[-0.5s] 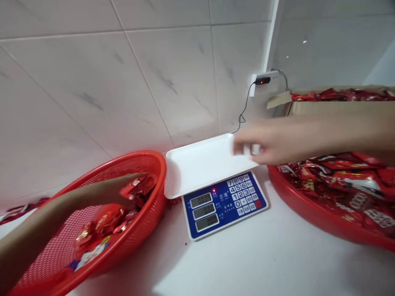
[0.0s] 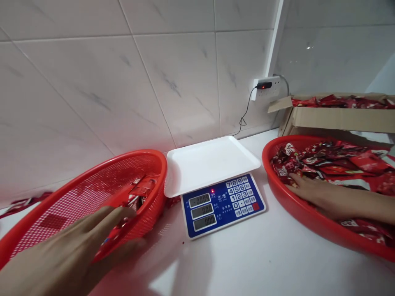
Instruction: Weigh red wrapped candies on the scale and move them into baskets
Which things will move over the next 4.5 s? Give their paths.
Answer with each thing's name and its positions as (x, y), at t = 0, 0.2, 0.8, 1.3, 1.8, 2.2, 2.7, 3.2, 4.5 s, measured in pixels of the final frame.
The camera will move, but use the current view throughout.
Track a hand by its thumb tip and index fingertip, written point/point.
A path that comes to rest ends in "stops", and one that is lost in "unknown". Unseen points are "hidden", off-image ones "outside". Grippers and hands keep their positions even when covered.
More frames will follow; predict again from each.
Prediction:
bunch of red and gold wrapped candies: hidden hidden (290, 132) (207, 148) (213, 150) (212, 162) stops

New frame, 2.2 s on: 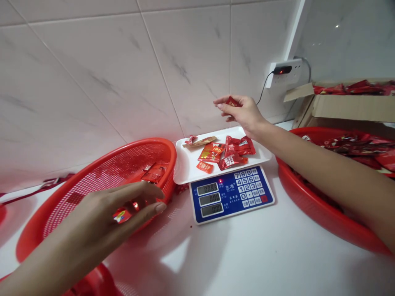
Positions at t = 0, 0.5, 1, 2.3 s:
left hand: (157, 205)/(159, 205) (162, 206)/(161, 210) (160, 205)/(160, 212) (165, 195)/(164, 202)
right hand: (216, 106)/(213, 103) (215, 108)/(212, 105) (210, 121)/(208, 120) (312, 122)/(328, 125)

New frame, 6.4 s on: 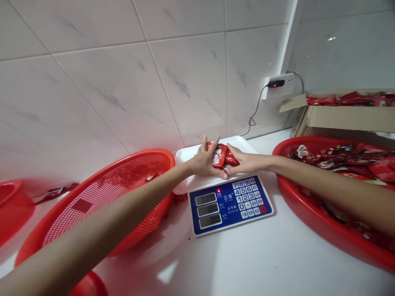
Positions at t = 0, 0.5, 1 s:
left hand: (230, 182)/(218, 138) (236, 170)/(227, 146) (232, 169)/(229, 148)
right hand: (225, 175)/(221, 145) (223, 138)/(230, 135) (227, 138)/(227, 139)

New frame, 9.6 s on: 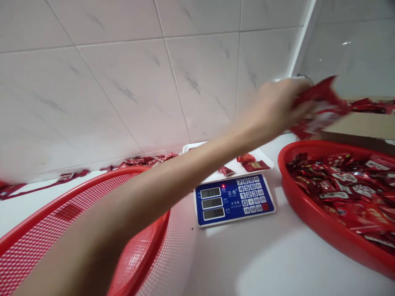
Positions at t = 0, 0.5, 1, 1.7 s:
pile of red wrapped candies: (242, 164) (242, 164) (219, 154) (225, 160)
left hand: (312, 103)/(295, 113) (205, 164)/(200, 131) (219, 170)/(219, 137) (230, 175)/(222, 144)

